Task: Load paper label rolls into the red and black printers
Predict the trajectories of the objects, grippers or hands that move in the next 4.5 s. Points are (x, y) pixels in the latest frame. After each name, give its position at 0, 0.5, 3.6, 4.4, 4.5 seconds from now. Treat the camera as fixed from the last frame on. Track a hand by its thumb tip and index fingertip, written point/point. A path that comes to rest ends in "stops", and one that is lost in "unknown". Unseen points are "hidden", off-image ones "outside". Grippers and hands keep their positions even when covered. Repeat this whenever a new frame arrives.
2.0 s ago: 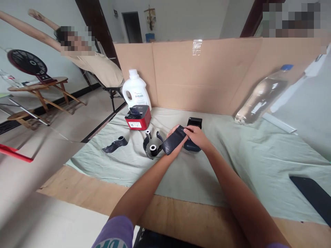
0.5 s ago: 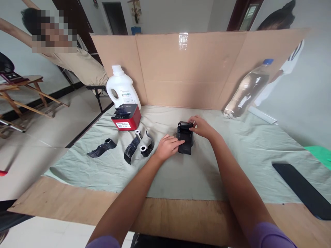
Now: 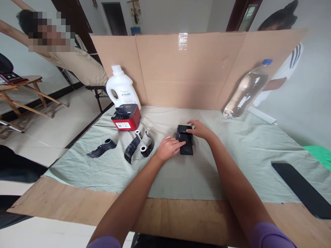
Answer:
black portable printer: (185, 138) (184, 138) (239, 127) stops
red printer with black lid: (126, 118) (126, 118) (127, 115) (192, 137) (192, 137)
left hand: (178, 145)/(185, 143) (178, 136)/(179, 129) (119, 115)/(122, 113) (185, 145)/(179, 131) (184, 145)/(178, 131)

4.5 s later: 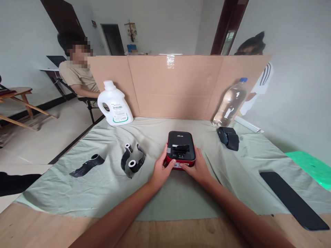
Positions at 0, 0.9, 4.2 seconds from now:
black label roll: (94, 161) (94, 161) (85, 160)
left hand: (174, 159)/(168, 144) (171, 162)/(169, 153) (172, 163)/(171, 151)
right hand: (179, 164)/(188, 144) (181, 164)/(190, 145) (92, 158)/(84, 153)

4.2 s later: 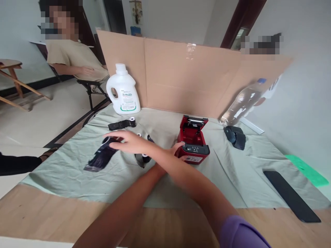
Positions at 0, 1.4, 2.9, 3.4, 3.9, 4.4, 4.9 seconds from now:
black label roll: (108, 147) (197, 148) hidden hidden hidden hidden hidden
left hand: (185, 157)/(183, 144) (191, 155)/(194, 151) (190, 154)/(195, 149) (182, 142)/(180, 131) (183, 137)/(180, 133) (182, 141)/(180, 133) (137, 121)/(134, 116)
right hand: (110, 145)/(102, 139) (207, 134)/(201, 133) (206, 141)/(204, 134) (205, 143)/(203, 134) (205, 140)/(202, 134) (204, 143)/(202, 135) (204, 143)/(202, 135)

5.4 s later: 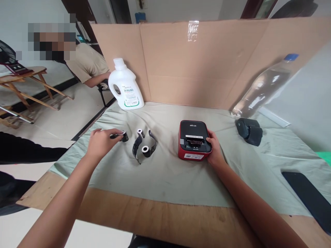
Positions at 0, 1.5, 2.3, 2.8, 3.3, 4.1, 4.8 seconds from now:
black portable printer: (249, 131) (249, 131) (249, 131) (249, 131) (249, 131) (249, 131) (193, 137)
red printer with black lid: (194, 141) (193, 140) (180, 121) (131, 111) stops
black label roll: (123, 136) (121, 144) stops
left hand: (122, 135)/(122, 133) (184, 138)/(182, 126) (167, 121)/(170, 115) (122, 107)/(124, 109) (115, 107)/(118, 107) (213, 203)/(215, 180) (217, 212)/(220, 186)
right hand: (206, 138)/(205, 130) (207, 139)/(205, 129) (179, 139)/(187, 118) unknown

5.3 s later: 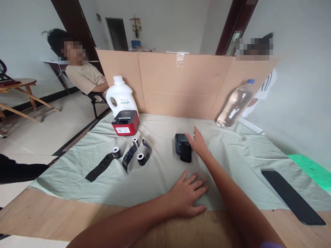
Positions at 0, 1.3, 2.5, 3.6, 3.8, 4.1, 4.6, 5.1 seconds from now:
black portable printer: (183, 147) (182, 146) (182, 141) (181, 135) (181, 136) (181, 138) stops
black label roll: hidden (184, 152) (184, 144) (149, 134) (146, 140) (146, 140) stops
left hand: (208, 212)/(210, 191) (170, 149)/(174, 142) (178, 144)/(176, 139) (173, 147)/(176, 146) unknown
right hand: (186, 135)/(193, 128) (191, 141)/(189, 135) (185, 139)/(183, 138) (147, 126)/(148, 128) (143, 132)/(144, 134) (143, 134)/(143, 132) (148, 137)/(142, 129) (128, 143)/(136, 142)

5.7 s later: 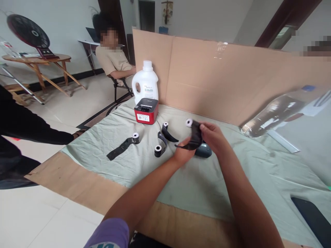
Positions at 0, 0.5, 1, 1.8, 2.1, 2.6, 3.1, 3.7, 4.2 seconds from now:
black portable printer: (203, 149) (205, 141) (203, 140) (201, 140) (201, 142) (203, 148) (202, 149) (201, 147) (223, 147)
black label roll: (194, 128) (204, 138) (203, 139) (201, 143) (202, 147) (203, 152) (203, 154) (201, 154) (222, 153)
left hand: (196, 143)/(198, 138) (201, 148)/(200, 143) (201, 150)/(200, 142) (202, 153)/(198, 142) (202, 157)/(199, 143) (204, 162)/(204, 155) (204, 162)/(205, 158) (197, 145)/(195, 139) (217, 141)/(216, 142)
right hand: (199, 125)/(193, 125) (211, 136)/(209, 136) (207, 135)/(205, 133) (205, 134)/(210, 128) (207, 136)/(208, 127) (209, 134)/(206, 133) (204, 141)/(202, 134) (204, 140)/(207, 136) (236, 141)/(227, 137)

